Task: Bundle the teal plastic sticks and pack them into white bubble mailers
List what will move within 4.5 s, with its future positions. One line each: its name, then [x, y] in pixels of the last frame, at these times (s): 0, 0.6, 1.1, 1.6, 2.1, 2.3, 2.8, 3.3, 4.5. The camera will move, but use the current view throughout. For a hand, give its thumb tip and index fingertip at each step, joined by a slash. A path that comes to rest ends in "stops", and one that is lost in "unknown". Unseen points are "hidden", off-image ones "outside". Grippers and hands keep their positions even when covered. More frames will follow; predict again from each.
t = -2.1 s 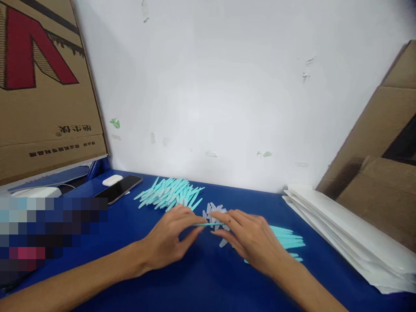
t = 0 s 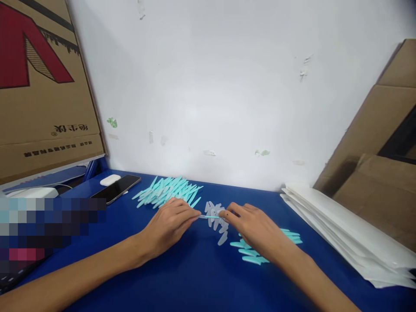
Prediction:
teal plastic stick: hidden hidden hidden [252, 220] [253, 219] [252, 218] [249, 216] [228, 216] [214, 229]
clear plastic cap: hidden hidden hidden hidden [204, 219] [202, 219] [201, 220] [201, 215] [203, 228]
left hand: [194, 219]/[202, 215] [195, 221]/[209, 216] [172, 190]/[171, 193] [201, 245]/[219, 223] [201, 237]/[211, 232] [200, 235]/[208, 230] [195, 228]/[203, 226] [197, 220]/[202, 215] [199, 232]/[210, 227]
right hand: [245, 220]/[221, 216] [224, 223]/[213, 216] [255, 223]/[253, 221] [252, 226]/[252, 227] [246, 223]/[250, 222] [245, 224]/[250, 222] [242, 223]/[245, 220] [232, 218]/[223, 215] [218, 234]/[203, 214]

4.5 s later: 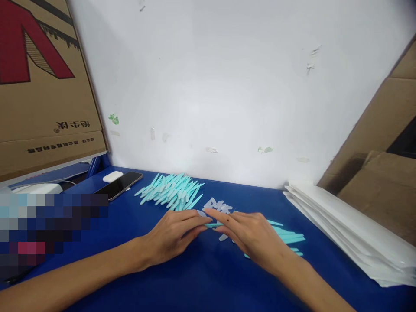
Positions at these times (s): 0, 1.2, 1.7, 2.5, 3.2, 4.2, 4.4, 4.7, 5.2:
teal plastic stick: hidden [247, 211] [233, 214] [219, 217] [217, 214] hidden hidden hidden hidden
clear plastic cap: hidden hidden hidden hidden hidden hidden [216, 221] [209, 220] [198, 218]
left hand: [201, 229]/[212, 223] [195, 223]/[208, 218] [195, 217]/[201, 218] [199, 221]/[205, 216] [197, 216]/[205, 211] [202, 247]/[225, 230] [202, 243]/[223, 231] [200, 228]/[210, 223] [191, 219]/[199, 218]
right hand: [220, 231]/[205, 210] [256, 208]/[252, 215] [232, 216]/[226, 213] [226, 221]/[220, 219] [223, 222]/[216, 208] [253, 227]/[256, 225] stops

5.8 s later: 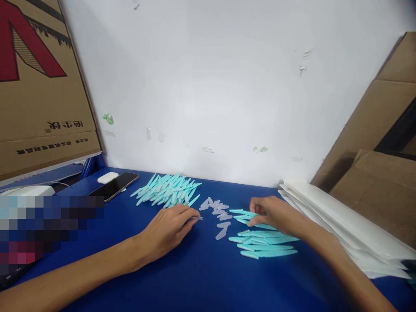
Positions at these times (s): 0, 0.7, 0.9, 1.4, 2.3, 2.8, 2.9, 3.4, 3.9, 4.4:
teal plastic stick: [249, 213] [248, 210] [247, 209] [224, 219] [223, 217] [221, 224] [221, 225] [193, 191] [185, 207] [183, 209]
teal plastic stick: hidden hidden hidden hidden hidden hidden hidden [242, 223] [246, 222] [243, 212]
left hand: [194, 221]/[200, 218] [196, 222]/[204, 215] [196, 221]/[204, 215] [196, 221]/[204, 215] [197, 221]/[205, 216] [195, 228]/[207, 221] [195, 228]/[207, 221] [183, 200]/[189, 194] [181, 199]/[177, 200] [206, 267]/[227, 253]
right hand: [247, 223]/[255, 217] [245, 215]/[256, 213] [245, 215]/[257, 212] [223, 223]/[238, 224] [225, 220]/[237, 224] [215, 231]/[224, 235] [216, 231]/[225, 235] [241, 201]/[238, 194] [246, 223]/[248, 221] [245, 211]/[249, 215]

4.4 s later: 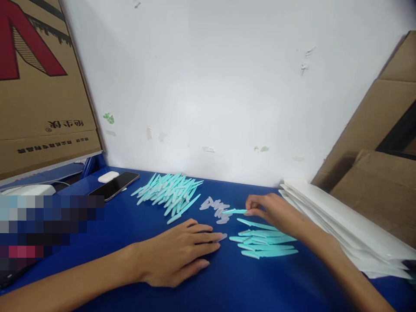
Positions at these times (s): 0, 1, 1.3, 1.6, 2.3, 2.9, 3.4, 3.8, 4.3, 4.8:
teal plastic stick: [244, 211] [223, 215] [219, 222] [222, 215] [245, 208] [249, 206] stops
teal plastic stick: hidden hidden hidden hidden hidden [249, 213] [226, 217] [222, 218] [213, 226] [221, 213]
clear plastic cap: [222, 237] [203, 218] [202, 223] [206, 217] hidden hidden hidden hidden hidden hidden
clear plastic cap: hidden hidden hidden hidden hidden [203, 225] [204, 221] [205, 219] [203, 225] [208, 212]
left hand: [207, 267]/[228, 252] [199, 220]/[209, 217] [199, 222]/[210, 220] [201, 222]/[211, 212] [195, 231]/[212, 214] [195, 224]/[205, 221] [198, 223]/[201, 224] [199, 223]/[204, 222] [199, 226]/[208, 225] [200, 224]/[210, 210]
right hand: [246, 211]/[250, 215] [230, 215]/[226, 215] [220, 223]/[216, 222] [225, 217]/[219, 214] [248, 205]/[249, 204] [244, 209]/[248, 213] [228, 218]/[224, 217] [225, 220]/[221, 219] [218, 227]/[213, 227] [226, 215]/[219, 211]

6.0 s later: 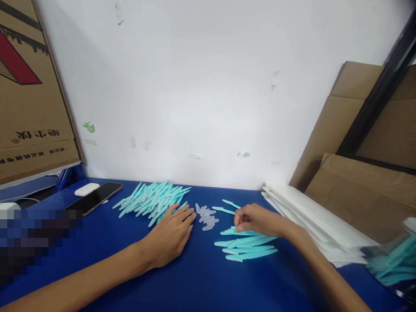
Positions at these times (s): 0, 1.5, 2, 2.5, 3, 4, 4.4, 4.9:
teal plastic stick: [243, 229] [203, 225] [232, 205] [248, 214] hidden hidden hidden hidden
teal plastic stick: hidden hidden [242, 228] [242, 228] [238, 229] [229, 210] [216, 225] [217, 222]
clear plastic cap: hidden hidden [208, 227] [208, 229] [200, 233] [197, 230] [197, 228] [198, 226]
left hand: [192, 226]/[201, 217] [197, 224]/[194, 225] [198, 240]/[206, 223] [194, 245]/[209, 231] [191, 236]/[191, 239] [187, 234]/[191, 238] [189, 231]/[194, 231] [190, 230]/[197, 228]
right hand: [234, 230]/[238, 232] [205, 229]/[196, 218] [228, 207]/[226, 205] [239, 208]/[241, 209] [233, 234]/[240, 232] [225, 211]/[228, 219] [217, 224]/[216, 231] [217, 221]/[216, 229]

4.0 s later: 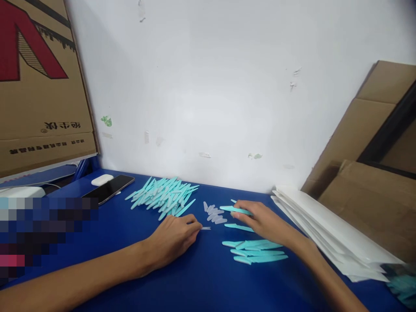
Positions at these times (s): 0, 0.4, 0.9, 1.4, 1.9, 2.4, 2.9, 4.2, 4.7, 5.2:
teal plastic stick: [239, 211] [226, 224] [227, 222] [218, 227] [240, 204] [248, 207] stops
teal plastic stick: [243, 228] [243, 228] [243, 228] [243, 228] [243, 228] [243, 228] [244, 227] [224, 232] [235, 225] [228, 232]
clear plastic cap: [205, 228] [205, 225] [207, 223] [206, 227] [228, 202] hidden hidden hidden hidden hidden
clear plastic cap: hidden hidden hidden hidden hidden hidden [217, 220] [213, 228] [213, 237] [212, 234]
left hand: [195, 230]/[198, 235] [198, 227]/[202, 228] [199, 226]/[205, 226] [199, 230]/[207, 227] [204, 237]/[213, 220] [204, 238]/[211, 223] [204, 237]/[217, 221] [203, 240]/[215, 232] [204, 240]/[214, 234] [205, 244]/[212, 240]
right hand: [235, 211]/[236, 219] [226, 223]/[224, 231] [227, 220]/[224, 228] [217, 228]/[219, 235] [238, 206]/[237, 205] [243, 215]/[241, 210] [240, 225]/[242, 228] [224, 225]/[222, 235] [234, 219]/[233, 226] [223, 227]/[220, 234]

